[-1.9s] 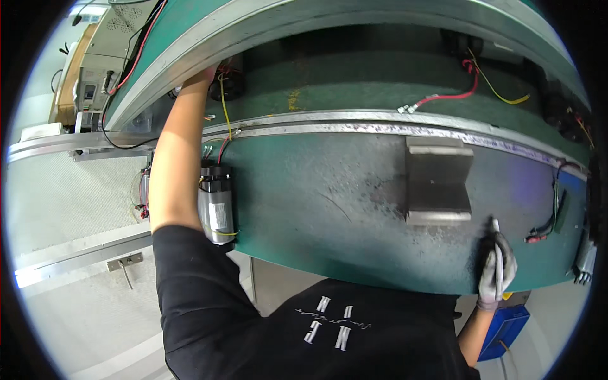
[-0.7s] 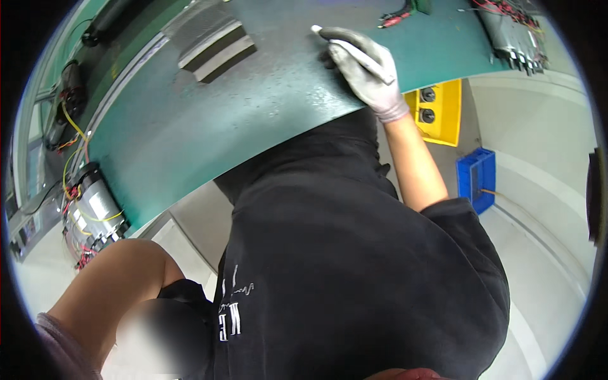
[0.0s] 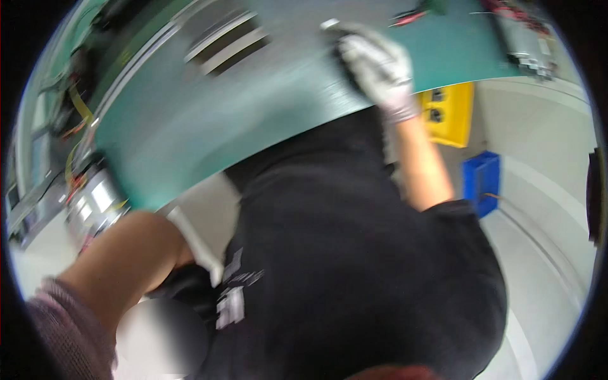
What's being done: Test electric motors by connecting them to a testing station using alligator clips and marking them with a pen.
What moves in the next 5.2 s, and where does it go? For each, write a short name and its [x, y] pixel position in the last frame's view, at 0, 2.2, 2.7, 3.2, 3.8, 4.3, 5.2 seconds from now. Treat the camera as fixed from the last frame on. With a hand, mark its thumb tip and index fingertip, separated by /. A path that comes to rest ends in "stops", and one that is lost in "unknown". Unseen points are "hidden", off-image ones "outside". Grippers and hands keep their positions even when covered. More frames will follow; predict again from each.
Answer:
white marker pen: [361, 47] [280, 77] stops
white marker cap: [330, 25] [282, 44] stops

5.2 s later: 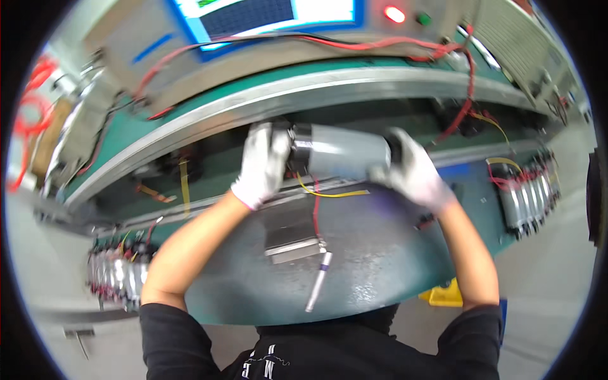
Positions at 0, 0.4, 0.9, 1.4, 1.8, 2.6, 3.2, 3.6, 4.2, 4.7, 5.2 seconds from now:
grey electric motor: [334, 152] [283, 327] [273, 223] stops
red and black alligator clip leads: [426, 221] [426, 221] [426, 221] [426, 221] [426, 221] [360, 277] [351, 282] [351, 286] [352, 282] [348, 285] [344, 291]
left hand: [286, 141]/[285, 129] [227, 366]/[193, 309] [226, 230]/[225, 208] [248, 269]/[206, 238] [315, 321]/[319, 313] [301, 287]/[304, 279] [295, 286]/[303, 282] [296, 289]/[303, 283] [298, 289]/[305, 284] [300, 290]/[306, 285] [307, 293]/[314, 295]
right hand: [368, 170]/[384, 137] [389, 298]/[396, 266] [314, 207]/[319, 185] [269, 286]/[268, 280] [350, 307]/[341, 300] [360, 292]/[355, 266] [349, 297]/[345, 269] [350, 300]/[345, 273] [349, 299]/[346, 271] [346, 301]/[342, 273] [356, 294]/[341, 271]

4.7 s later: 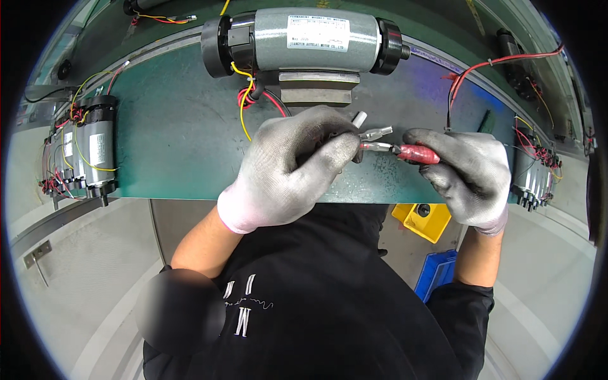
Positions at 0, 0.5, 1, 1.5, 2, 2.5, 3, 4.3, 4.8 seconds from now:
red and black alligator clip leads: [417, 154] [402, 164] [391, 163] [393, 138] stops
left hand: [348, 139]/[351, 136] [351, 149]/[353, 158] [359, 155]/[359, 154] [403, 48]/[416, 27] [376, 33]/[360, 17] [364, 15]/[329, 19] [366, 22]/[327, 22] [364, 34]/[328, 32] [363, 34]/[328, 30]
right hand: [415, 177]/[416, 133] [419, 172]/[413, 130] [413, 173]/[399, 134] [413, 146]/[410, 112] unknown

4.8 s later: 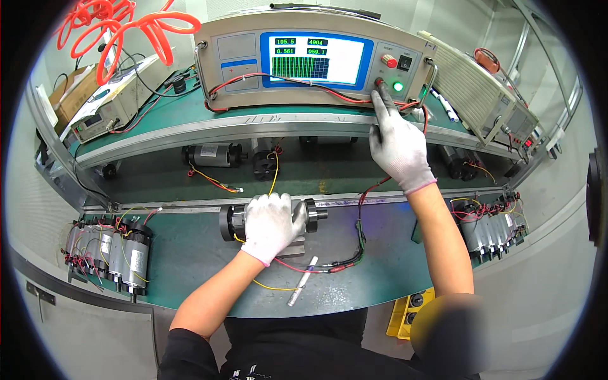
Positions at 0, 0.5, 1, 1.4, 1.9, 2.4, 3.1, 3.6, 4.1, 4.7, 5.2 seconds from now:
white marker pen: [303, 280] [303, 280] [303, 280] [303, 280] [303, 280] [320, 260] [188, 205] [210, 203] [186, 201] [279, 239] [352, 267]
white marker cap: [313, 261] [313, 261] [313, 261] [313, 261] [313, 261] [335, 239] [224, 271] [220, 268] [218, 251] [255, 262] [339, 245]
grey electric motor: [271, 218] [273, 214] [272, 218] [268, 217] [267, 219] [268, 222] [246, 219] [246, 219] [246, 219] [246, 219] [268, 219]
red and black alligator clip leads: [336, 267] [338, 276] [375, 247] stops
left hand: [300, 207]/[283, 208] [309, 259]/[312, 241] [312, 228]/[313, 200] [310, 229]/[300, 199] [308, 229]/[305, 196] [308, 224]/[308, 199] [229, 275]/[227, 273] [229, 277]/[229, 271] [230, 265]/[231, 255] [280, 283]/[275, 268] [307, 235]/[306, 203]
right hand: [378, 129]/[376, 92] [357, 275]/[348, 261] [323, 212]/[319, 204] [318, 207]/[313, 206] [322, 218]/[330, 199] [328, 258]/[329, 239] [211, 208]/[214, 206] [237, 212]/[239, 207] [204, 203]/[217, 189] [309, 274]/[307, 252] [345, 260]/[342, 249]

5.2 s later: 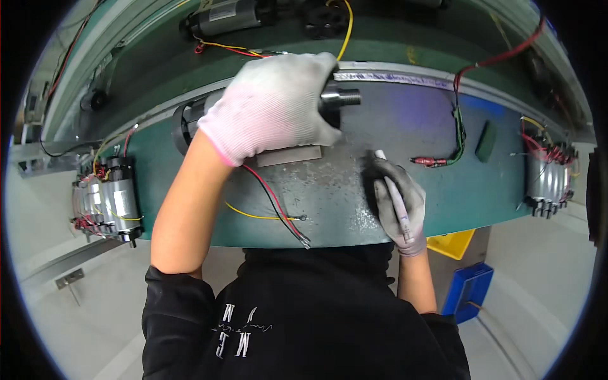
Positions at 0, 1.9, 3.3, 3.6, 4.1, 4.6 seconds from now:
white marker pen: [395, 197] [332, 153] stops
white marker cap: [380, 155] [341, 119] stops
grey electric motor: [261, 112] [127, 105] [166, 44] stops
grey electric motor: hidden hidden [477, 357] [367, 296] [245, 298] [250, 362]
left hand: [327, 138]/[325, 81] [132, 63]/[131, 55] outside [386, 243]/[441, 179] [192, 299]/[188, 208] [194, 356]/[162, 316]
right hand: [386, 178]/[384, 160] [418, 179]/[418, 160] [474, 328]/[445, 264] [416, 315]/[341, 279] [346, 340]/[337, 241] [352, 362]/[362, 297]

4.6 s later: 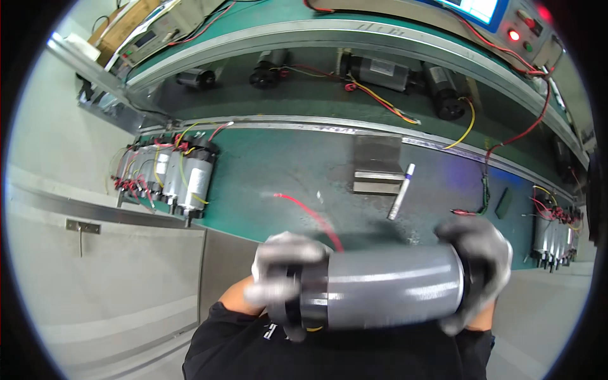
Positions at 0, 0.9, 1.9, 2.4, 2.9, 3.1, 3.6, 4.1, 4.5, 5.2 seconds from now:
grey electric motor: [378, 288] [369, 150] [369, 150] [369, 150] [369, 150] [369, 150] [369, 150] [379, 153] [376, 150] [368, 150]
red and black alligator clip leads: [464, 212] [464, 212] [448, 218] [441, 224] [427, 236] [425, 237] [418, 221] stops
left hand: [284, 313]/[291, 255] [366, 245]/[384, 240] [405, 201]/[403, 204] [405, 212]/[403, 211] [406, 228]/[405, 220] [403, 231]/[403, 222] [417, 171]/[427, 151] [408, 130]/[413, 125] [409, 135]/[399, 124] [405, 136]/[380, 138]
right hand: [428, 311]/[447, 238] [436, 231]/[433, 213] [455, 226]/[458, 206] [450, 232]/[450, 213] [445, 239]/[442, 213] [444, 242]/[441, 217] [432, 232]/[429, 208] [513, 76]/[528, 47] [502, 86]/[508, 59] [427, 148]/[416, 150]

